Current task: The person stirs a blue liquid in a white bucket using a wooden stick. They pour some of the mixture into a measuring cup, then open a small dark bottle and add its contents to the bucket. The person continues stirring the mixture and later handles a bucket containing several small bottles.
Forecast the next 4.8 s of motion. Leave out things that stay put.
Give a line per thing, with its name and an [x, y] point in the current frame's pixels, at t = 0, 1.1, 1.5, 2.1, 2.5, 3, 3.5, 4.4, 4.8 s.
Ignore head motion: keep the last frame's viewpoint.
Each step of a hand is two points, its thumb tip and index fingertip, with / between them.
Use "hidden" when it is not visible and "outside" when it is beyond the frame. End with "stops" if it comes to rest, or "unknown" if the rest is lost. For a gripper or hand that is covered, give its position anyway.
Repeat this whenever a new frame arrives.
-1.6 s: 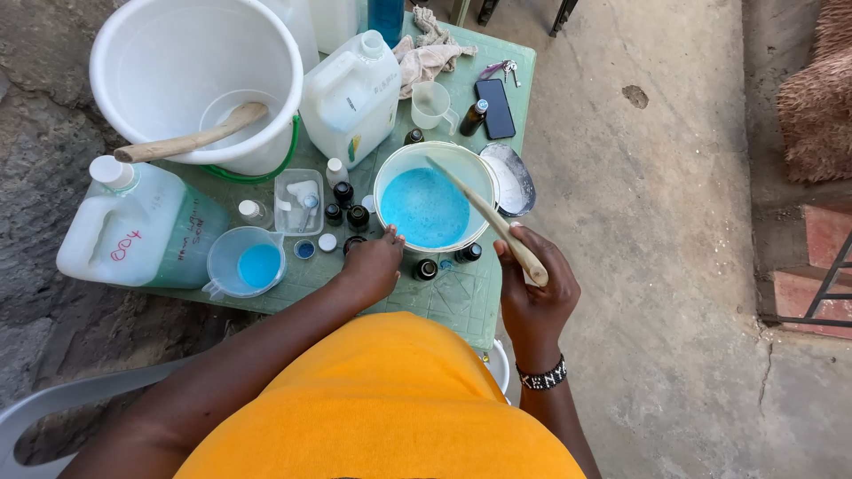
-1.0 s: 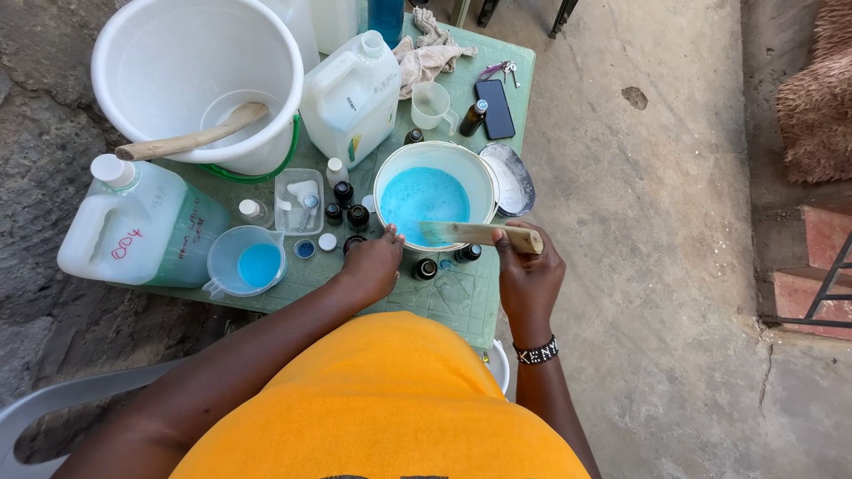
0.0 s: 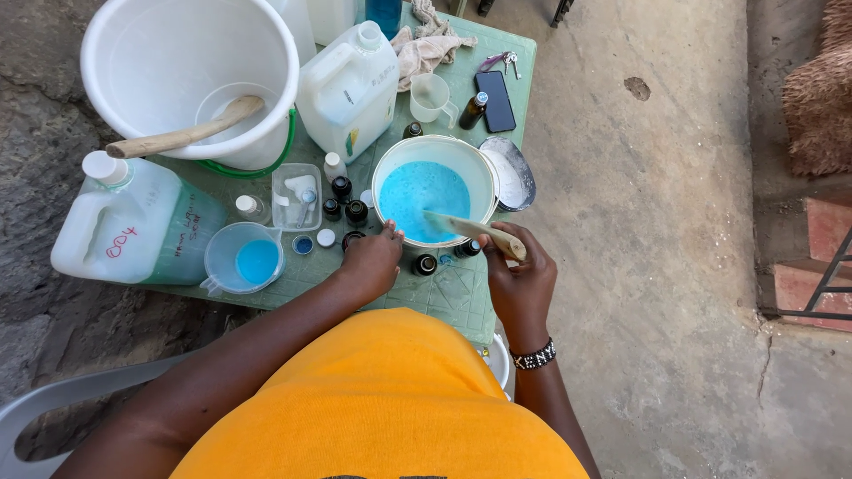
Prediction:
flat wooden stirring stick: [473, 230] [454, 229] [456, 211] [475, 222] [475, 224] [483, 212] [485, 214] [504, 213] [513, 211]
left hand: [396, 266]/[402, 232] [392, 269]/[400, 234] [392, 269]/[401, 234] [393, 268]/[401, 234] [393, 268]/[400, 233] [391, 270]/[397, 234] [388, 274]/[398, 236] [388, 278]/[398, 235] [387, 284]/[398, 235]
right hand: [484, 234]/[493, 221] [462, 238]/[470, 224] [463, 231]/[463, 215] [492, 224]/[502, 215] [501, 221]/[509, 215] [535, 229]/[545, 221] [492, 216]/[499, 206] [561, 234]/[568, 229] [538, 224]/[546, 215]

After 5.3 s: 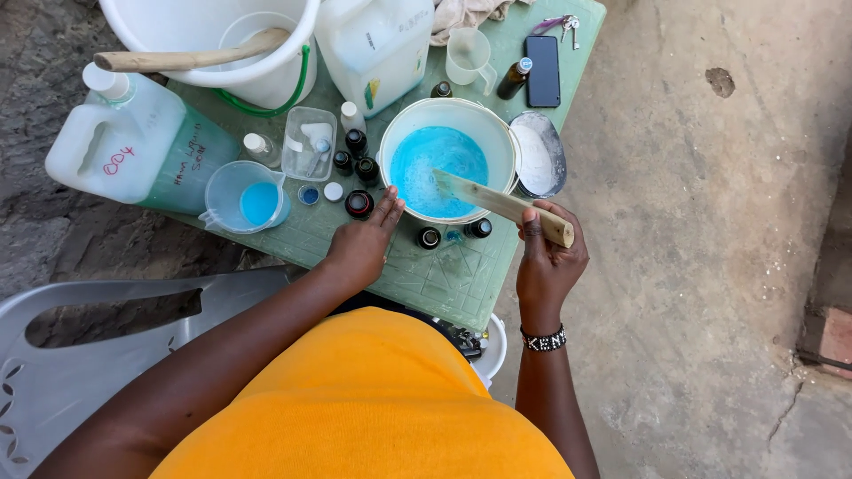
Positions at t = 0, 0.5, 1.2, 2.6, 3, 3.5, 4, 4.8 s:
flat wooden stirring stick: [501, 204] [454, 168] [447, 159] [592, 313] [515, 265] [505, 247] [506, 253] [475, 229]
left hand: [381, 256]/[399, 201] [380, 247]/[398, 200] [340, 237]/[347, 206] [370, 233]/[389, 186] [355, 235]/[373, 186] [338, 244]/[346, 198] [333, 240]/[339, 197] [232, 217]/[204, 190]
right hand: [531, 206]/[540, 200] [524, 197]/[534, 188] [550, 238]/[565, 232] [658, 408]/[643, 399] [546, 345]/[535, 345] [527, 298]/[518, 299] [529, 302]/[508, 314] [528, 222]/[510, 237]

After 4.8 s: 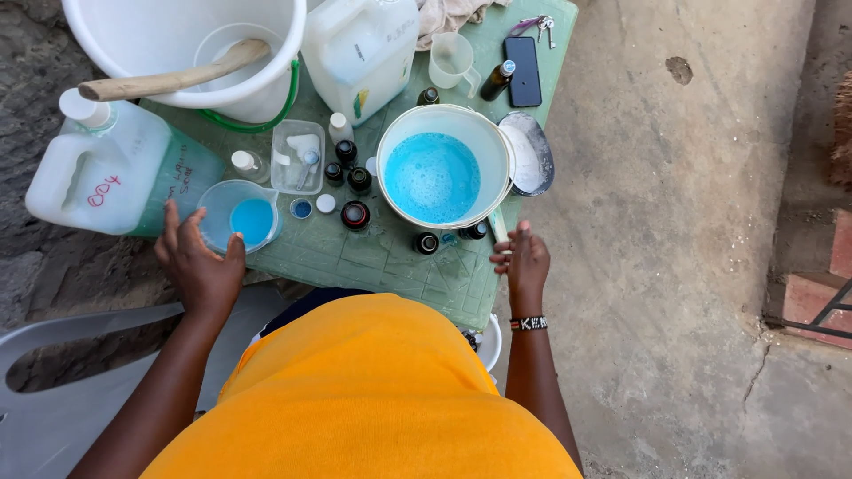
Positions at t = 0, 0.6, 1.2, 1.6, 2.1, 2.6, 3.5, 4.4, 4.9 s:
clear measuring cup with blue liquid: [238, 217] [242, 221] [256, 241] [290, 257] [310, 259] [313, 257] [344, 235] [347, 222] [347, 222]
wide dark amber bottle with a reddish rim: [355, 214] [355, 214] [355, 214] [355, 214] [347, 213] [336, 167] [364, 131] [371, 123] [371, 123]
left hand: [232, 239]/[202, 214] [223, 235]/[209, 243] [244, 263]/[244, 270] [257, 270]/[248, 287] [282, 267]/[271, 279] [284, 267]/[275, 278] [317, 243]/[312, 254] [320, 216]/[316, 204] [409, 234]/[402, 231]
right hand: [528, 222]/[510, 237] [517, 209]/[507, 223] [642, 189]/[704, 191] [353, 250]/[361, 220] [348, 222]/[354, 209] [340, 176]/[350, 158] [373, 118]/[373, 119] [492, 162]/[526, 167] [486, 147]/[502, 168]

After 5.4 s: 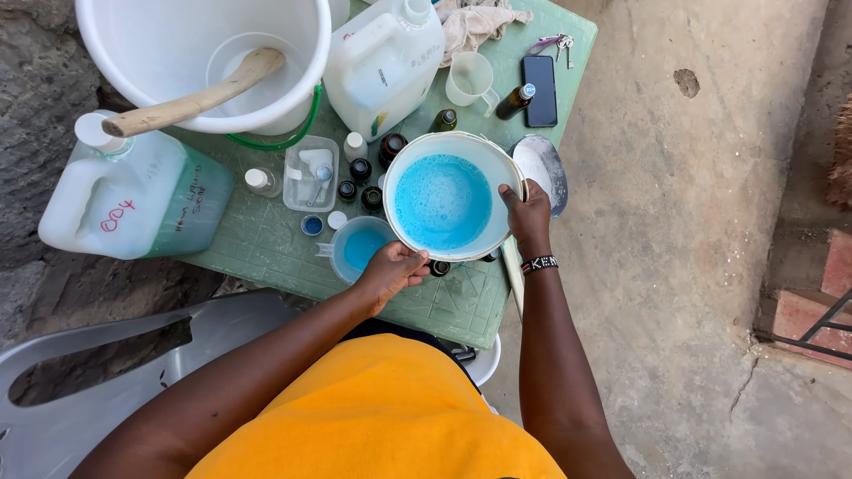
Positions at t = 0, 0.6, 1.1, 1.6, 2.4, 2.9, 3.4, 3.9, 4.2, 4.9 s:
small white bucket of blue liquid: [453, 196] [468, 201] [469, 210] [455, 218] [455, 225] [455, 223] [458, 224] [461, 224] [470, 217] [486, 175]
left hand: [426, 252]/[420, 255] [446, 277]/[434, 273] [459, 288]/[450, 287] [449, 301]/[450, 303] [445, 305]/[452, 307] [446, 306]/[453, 307] [446, 306]/[453, 308] [447, 307]/[454, 309] [447, 306]/[454, 301] [434, 246]/[435, 233]
right hand: [501, 184]/[506, 192] [528, 180]/[537, 197] [530, 180]/[539, 197] [509, 190]/[521, 209] [497, 198]/[508, 220] [496, 200]/[508, 222] [497, 200]/[511, 223] [503, 199]/[517, 224] [524, 190]/[539, 214] [542, 176]/[550, 191]

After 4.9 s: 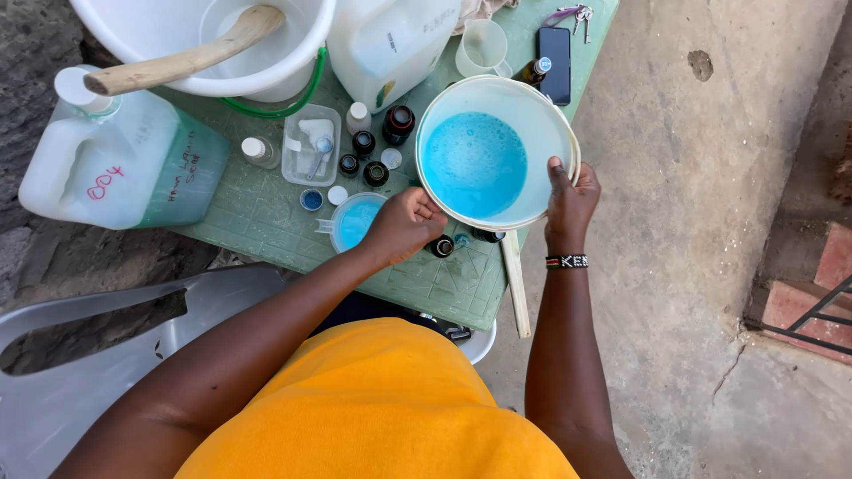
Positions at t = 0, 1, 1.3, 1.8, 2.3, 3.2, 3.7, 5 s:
flat wooden stirring stick: [513, 266] [513, 266] [513, 266] [513, 266] [506, 272] [521, 251] [515, 254] [519, 263]
small white bucket of blue liquid: [495, 153] [472, 158] [470, 159] [465, 171] [465, 173] stops
left hand: [438, 226]/[439, 212] [422, 216]/[419, 209] [419, 214]/[416, 208] [414, 222]/[410, 217] [416, 202]/[407, 206] [420, 201]/[406, 201] [383, 196]/[379, 199] [335, 240]/[321, 247]
right hand: [553, 156]/[560, 172] [527, 164]/[532, 185] [524, 168]/[531, 192] [518, 177]/[527, 204] [499, 263]/[520, 265] [513, 270]/[524, 263] [521, 273]/[538, 266] outside/[633, 453]

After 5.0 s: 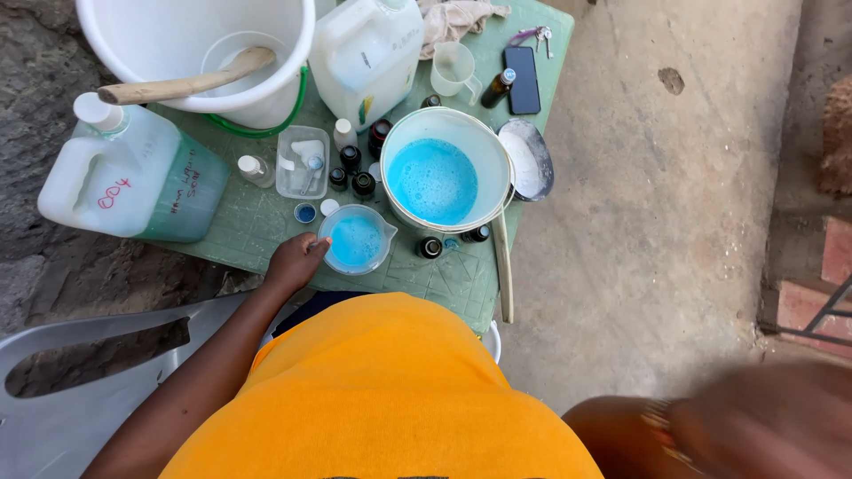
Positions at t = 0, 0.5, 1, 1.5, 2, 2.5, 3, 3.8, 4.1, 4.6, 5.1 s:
clear measuring cup with blue liquid: [355, 239] [357, 241] [349, 237] [318, 212] [317, 195] [323, 194] [325, 193] [294, 204] [284, 211] [309, 207] [338, 233]
left hand: [329, 237]/[317, 248] [334, 243]/[313, 266] [325, 247]/[319, 264] [294, 222]/[287, 248] [297, 198]/[280, 224] [306, 192]/[281, 215] [309, 190]/[280, 208] [272, 217]/[269, 232] [261, 220]/[260, 235] [285, 218]/[282, 233] [312, 241]/[310, 258]
right hand: [588, 383]/[587, 332] [620, 238]/[550, 231] [619, 238]/[585, 227] [595, 240]/[573, 229] [609, 261]/[596, 253] [602, 259]/[594, 253] [592, 253]/[590, 247] [580, 248]/[579, 243] [569, 245]/[568, 240] [567, 251]/[569, 246] [547, 244]/[551, 240]

